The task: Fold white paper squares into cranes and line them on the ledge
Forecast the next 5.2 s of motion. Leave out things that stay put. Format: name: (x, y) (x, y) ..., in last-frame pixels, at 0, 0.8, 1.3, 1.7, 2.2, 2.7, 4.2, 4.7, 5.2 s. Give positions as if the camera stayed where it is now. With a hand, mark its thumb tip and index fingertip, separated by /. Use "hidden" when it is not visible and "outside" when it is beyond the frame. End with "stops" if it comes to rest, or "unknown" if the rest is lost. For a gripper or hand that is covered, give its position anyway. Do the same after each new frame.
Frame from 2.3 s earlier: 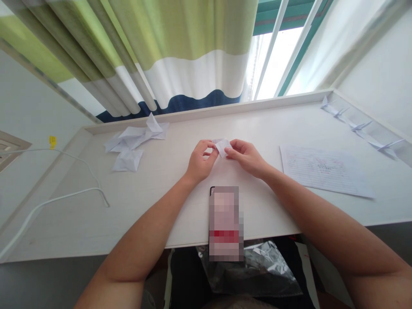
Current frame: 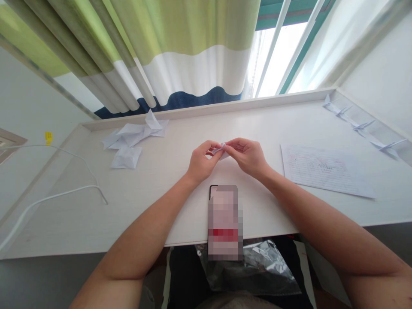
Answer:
left hand: (226, 149)/(222, 150) (224, 147)/(220, 146) (230, 149)/(216, 150) (232, 154)/(225, 154) (230, 150)/(221, 157) (224, 150)/(219, 157) (216, 157)/(218, 158) (217, 158)/(215, 161) (217, 157)/(215, 151)
right hand: (221, 147)/(224, 148) (221, 148)/(222, 146) (223, 146)/(225, 151) (227, 141)/(227, 148) (227, 142)/(229, 151) (224, 143)/(227, 154) (224, 158)/(222, 162) (223, 158)/(223, 160) (226, 157)/(219, 150)

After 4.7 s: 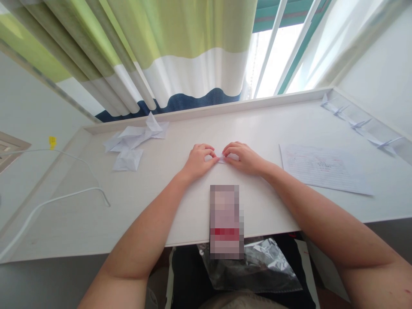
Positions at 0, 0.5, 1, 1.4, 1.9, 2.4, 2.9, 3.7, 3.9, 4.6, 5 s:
small folded white paper: (221, 160) (221, 155) (220, 156) (221, 158) (222, 159) (227, 156) (226, 153) (224, 151) (220, 152) stops
left hand: (218, 158)/(216, 161) (217, 158)/(215, 152) (218, 158)/(217, 152) (219, 158)/(219, 158) (217, 159)/(218, 161) (222, 168)/(224, 169) (220, 171)/(228, 165) (220, 156)/(221, 159) (215, 147)/(216, 152) (220, 150)/(218, 150) (218, 151)/(219, 150)
right hand: (223, 158)/(223, 161) (226, 157)/(219, 150) (222, 153)/(219, 153) (225, 154)/(220, 158) (225, 157)/(221, 160) (230, 151)/(225, 151) (227, 152)/(223, 147) (229, 149)/(225, 145) (226, 150)/(222, 143) (224, 148)/(225, 148) (223, 149)/(225, 151)

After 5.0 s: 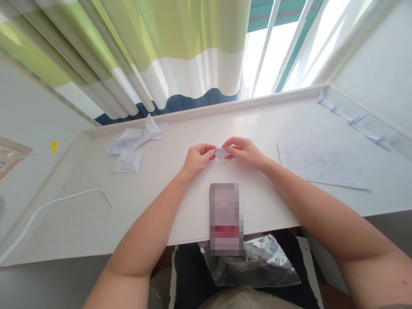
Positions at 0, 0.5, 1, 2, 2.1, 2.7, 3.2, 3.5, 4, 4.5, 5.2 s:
small folded white paper: (221, 154) (222, 155) (223, 154) (219, 146) (220, 147) (220, 149) (222, 148) (224, 149) (227, 152) (222, 144) (221, 150)
left hand: (217, 151)/(217, 150) (221, 150)/(218, 152) (222, 151)/(219, 152) (221, 148)/(216, 153) (221, 149)/(215, 153) (223, 151)/(219, 151) (224, 151)/(220, 152) (223, 151)/(221, 152) (226, 155)/(223, 156) (223, 146)/(220, 150) (223, 144)/(221, 149)
right hand: (221, 149)/(223, 151) (222, 151)/(222, 149) (222, 150)/(222, 147) (230, 148)/(219, 151) (227, 151)/(218, 153) (223, 152)/(222, 155) (223, 147)/(226, 148) (223, 147)/(224, 142) (225, 146)/(225, 152) (219, 147)/(223, 149) (220, 145)/(219, 150)

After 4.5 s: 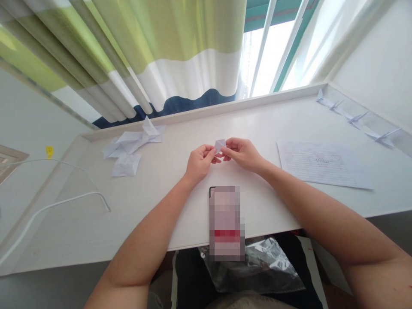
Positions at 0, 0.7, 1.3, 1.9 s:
left hand: (221, 148)/(218, 151) (222, 146)/(219, 150) (227, 153)/(227, 156) (227, 152)/(222, 156)
right hand: (217, 149)/(221, 151) (219, 147)/(217, 151) (224, 140)/(223, 147) (222, 143)/(222, 144)

